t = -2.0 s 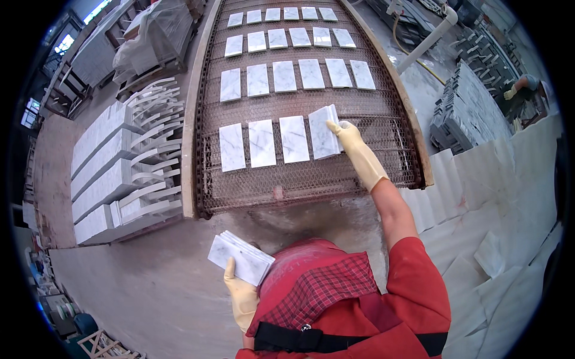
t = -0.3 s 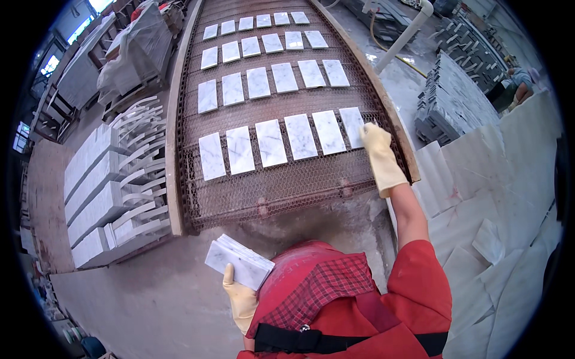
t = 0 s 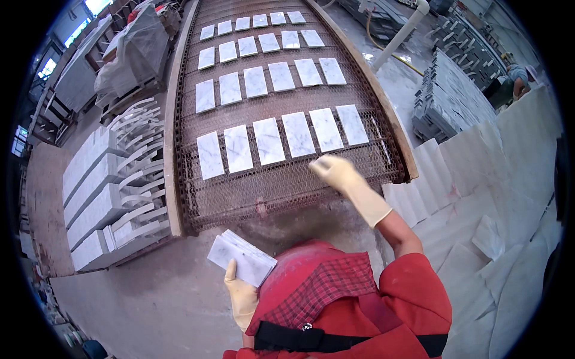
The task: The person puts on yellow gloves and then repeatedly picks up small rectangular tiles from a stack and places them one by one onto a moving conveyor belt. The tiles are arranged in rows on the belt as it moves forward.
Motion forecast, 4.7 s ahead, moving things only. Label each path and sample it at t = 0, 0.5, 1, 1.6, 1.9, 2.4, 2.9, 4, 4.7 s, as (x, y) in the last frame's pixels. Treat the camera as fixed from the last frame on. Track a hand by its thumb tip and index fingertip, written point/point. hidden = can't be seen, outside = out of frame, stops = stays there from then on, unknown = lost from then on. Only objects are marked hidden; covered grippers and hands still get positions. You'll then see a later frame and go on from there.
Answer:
stack of white marble tiles: (242, 258) (241, 227) (231, 231) (238, 227) (237, 227) (231, 229) (230, 228) (233, 224) (228, 222)
left hand: (236, 260)/(242, 247) (235, 225)/(243, 219) (228, 232)/(238, 225) (238, 246)/(246, 240) (236, 243)/(246, 240) (228, 240)/(242, 242) (234, 244)/(242, 241) (237, 240)/(244, 236) (228, 240)/(238, 236)
right hand: (313, 167)/(319, 170) (252, 238)/(252, 248) (239, 241)/(237, 243) (245, 233)/(242, 239) (244, 234)/(243, 242) (237, 229)/(230, 234) (237, 224)/(229, 231) (240, 223)/(234, 229) (231, 225)/(229, 227)

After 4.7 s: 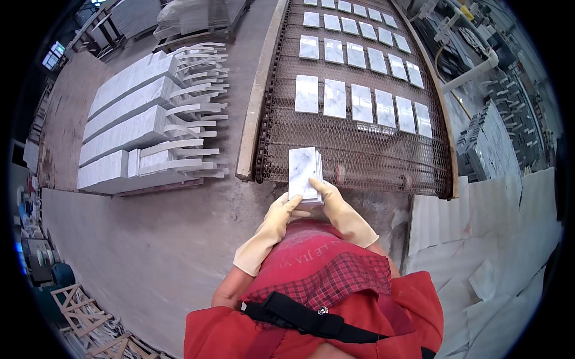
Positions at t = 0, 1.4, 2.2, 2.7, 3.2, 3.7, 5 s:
stack of white marble tiles: (305, 175) (309, 163) (337, 161) (337, 160) (364, 158) (374, 160) hidden
white marble tile: hidden hidden hidden hidden (359, 160) (359, 162) (372, 156)
white marble tile: hidden hidden hidden hidden hidden (376, 159) (397, 160)
left hand: (299, 193)/(305, 193) (296, 183)/(295, 175) (302, 189)/(300, 177) (285, 201)/(286, 191) (260, 216)/(261, 208) (268, 212)/(269, 204) (246, 243)/(244, 234)
right hand: (313, 177)/(302, 181) (306, 172)/(312, 172) (335, 164)/(341, 169) (342, 162)/(341, 166) (365, 160)/(367, 164) (383, 160)/(382, 166) (272, 187)/(266, 182)

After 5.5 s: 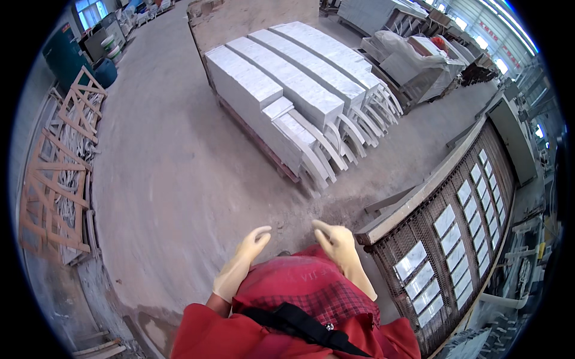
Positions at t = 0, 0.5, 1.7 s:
left hand: (268, 236)/(268, 228) (288, 209)/(286, 203) (292, 117)/(296, 113)
right hand: (319, 232)/(317, 224) (325, 202)/(323, 198) (311, 154)/(312, 159)

